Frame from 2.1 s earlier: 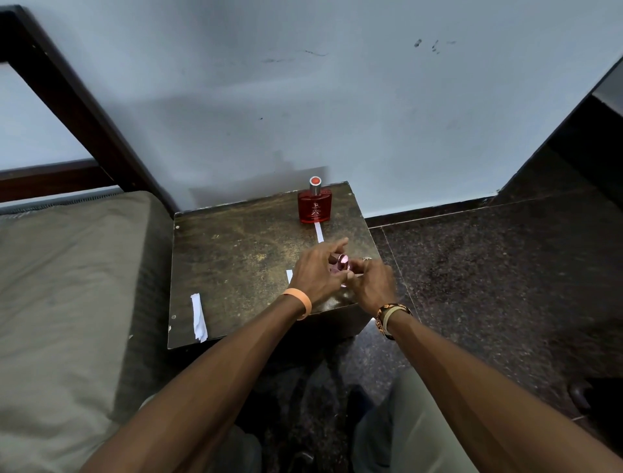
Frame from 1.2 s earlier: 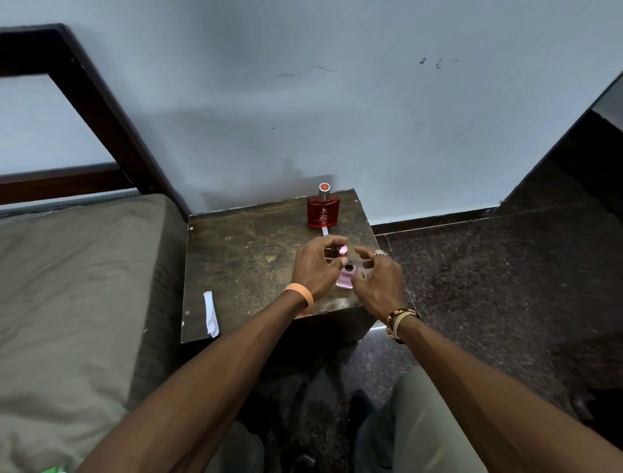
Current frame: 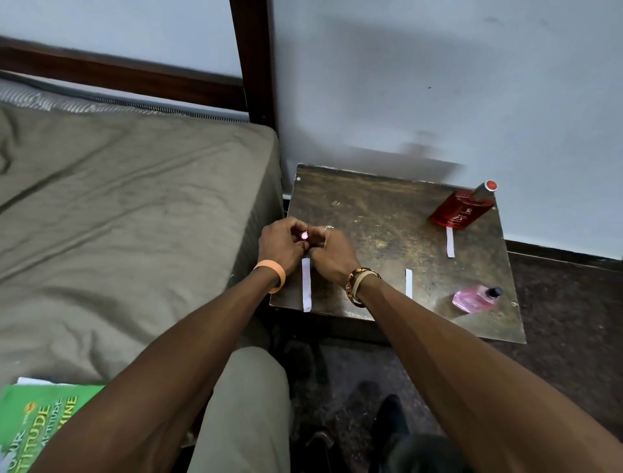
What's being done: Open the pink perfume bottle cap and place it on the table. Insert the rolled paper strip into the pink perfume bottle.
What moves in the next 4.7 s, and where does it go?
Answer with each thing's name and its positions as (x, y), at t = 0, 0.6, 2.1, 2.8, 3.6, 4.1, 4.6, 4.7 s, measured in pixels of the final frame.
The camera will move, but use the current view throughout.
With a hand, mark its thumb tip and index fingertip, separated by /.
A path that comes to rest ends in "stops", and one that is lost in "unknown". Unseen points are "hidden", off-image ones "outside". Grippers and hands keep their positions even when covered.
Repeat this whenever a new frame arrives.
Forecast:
pink perfume bottle: (475, 299) (475, 299) (475, 299) (475, 299) (470, 297) (503, 284) (561, 328) (555, 331)
white paper strip: (409, 283) (409, 283) (409, 287) (483, 297) (445, 307) (457, 293) (469, 258) (469, 253)
left hand: (305, 246)/(308, 232) (316, 244)/(313, 209) (412, 276)/(410, 268) (494, 270)/(489, 268) (453, 288)/(451, 291) (459, 264)/(462, 268) (473, 216)/(468, 218) (473, 210)/(468, 214)
right hand: (314, 255)/(298, 236) (357, 259)/(354, 230) (410, 283)/(416, 268) (491, 283)/(499, 264) (471, 297)/(474, 287) (513, 270)/(520, 258) (575, 315)/(614, 235) (561, 330)/(589, 243)

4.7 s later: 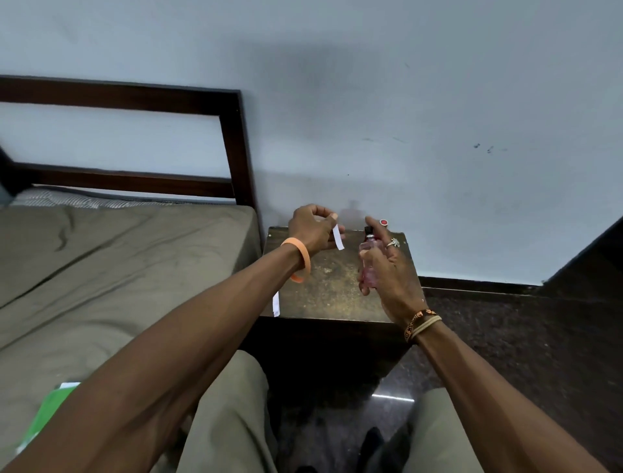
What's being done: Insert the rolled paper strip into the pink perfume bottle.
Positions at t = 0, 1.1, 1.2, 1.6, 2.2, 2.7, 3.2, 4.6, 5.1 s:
pink perfume bottle: (370, 259) (343, 254) (342, 253) (344, 247) (364, 276) (373, 290) (391, 292) stops
white paper strip: (338, 237) (330, 239) (331, 239) (333, 244) (329, 285) (361, 290) (379, 294) (260, 275) (270, 270)
left hand: (334, 217)/(332, 218) (327, 222)/(324, 223) (327, 220)/(324, 221) (332, 228)/(330, 229) (338, 264)/(338, 267) (365, 276)/(364, 277) (382, 283)/(381, 282) (258, 262)/(258, 263) (269, 258)/(269, 259)
right hand: (366, 254)/(367, 218) (339, 254)/(332, 224) (339, 253)/(333, 225) (336, 240)/(339, 225) (355, 279)/(362, 255) (368, 290)/(369, 284) (384, 290)/(388, 283) (275, 267)/(278, 255) (278, 270)/(273, 269)

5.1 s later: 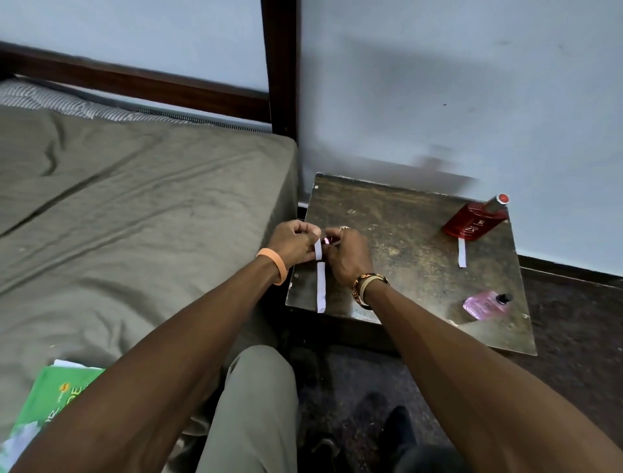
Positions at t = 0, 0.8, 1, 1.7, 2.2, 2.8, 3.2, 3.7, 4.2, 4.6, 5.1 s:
shiny pink bottle cap: (327, 242) (542, 287) (550, 294) (515, 298) (509, 298) (525, 316) (538, 332) (560, 358) stops
white paper strip: (318, 250) (539, 301) (548, 313) (509, 310) (497, 311) (500, 307) (507, 331) (583, 326) (553, 342) (548, 343) (542, 339)
left hand: (318, 232)/(318, 234) (548, 280)/(548, 281) (558, 292)/(560, 294) (517, 292)/(517, 294) (506, 293)/(505, 295) (515, 293)/(524, 284) (527, 324)/(529, 288) (456, 260)/(452, 241) (450, 268)/(445, 250) (458, 282)/(463, 270) (450, 282)/(459, 277)
right hand: (329, 249)/(322, 245) (539, 291)/(534, 275) (546, 299)/(542, 283) (509, 306)/(502, 290) (501, 308)/(496, 288) (522, 285)/(515, 283) (535, 317)/(533, 336) (614, 334)/(598, 354) (583, 340)/(578, 343) (590, 337)/(570, 343) (588, 332)/(551, 335)

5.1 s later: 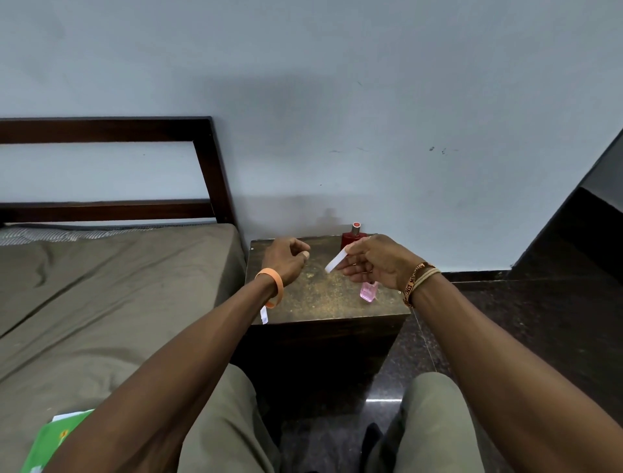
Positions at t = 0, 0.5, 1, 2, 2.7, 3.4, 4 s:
white paper strip: (336, 260) (333, 250) (336, 256) (324, 260) (304, 264) (294, 266) (293, 267)
left hand: (304, 254)/(308, 251) (308, 255)/(311, 252) (307, 257)/(309, 253) (308, 234)/(319, 250) (294, 244)/(306, 264) (296, 268)/(296, 275) (298, 273)/(291, 275)
right hand: (347, 250)/(340, 258) (345, 244)/(334, 254) (341, 252)/(340, 257) (333, 249)/(329, 255) (307, 252)/(308, 257) (294, 259)/(293, 261) (294, 260)/(293, 260)

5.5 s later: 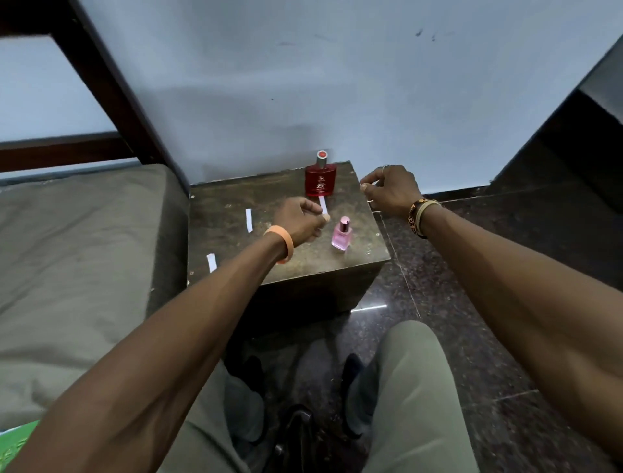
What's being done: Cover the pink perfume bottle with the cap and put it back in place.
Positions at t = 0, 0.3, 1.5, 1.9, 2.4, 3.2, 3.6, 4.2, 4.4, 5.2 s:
left hand: (327, 219)/(319, 214) (330, 245)/(324, 240) (347, 236)/(345, 234) (346, 236)/(347, 229) (339, 234)/(343, 232) (341, 236)/(342, 225) (339, 235)/(343, 226) (336, 234)/(340, 226) (337, 231)/(341, 228) (337, 228)/(341, 229)
right hand: (364, 187)/(361, 189) (369, 217)/(370, 217) (336, 227)/(340, 221) (334, 225)/(343, 219) (331, 224)/(342, 217) (341, 222)/(343, 218) (339, 222)/(342, 217) (337, 223)/(342, 218) (336, 223)/(337, 216) (334, 223)/(336, 214)

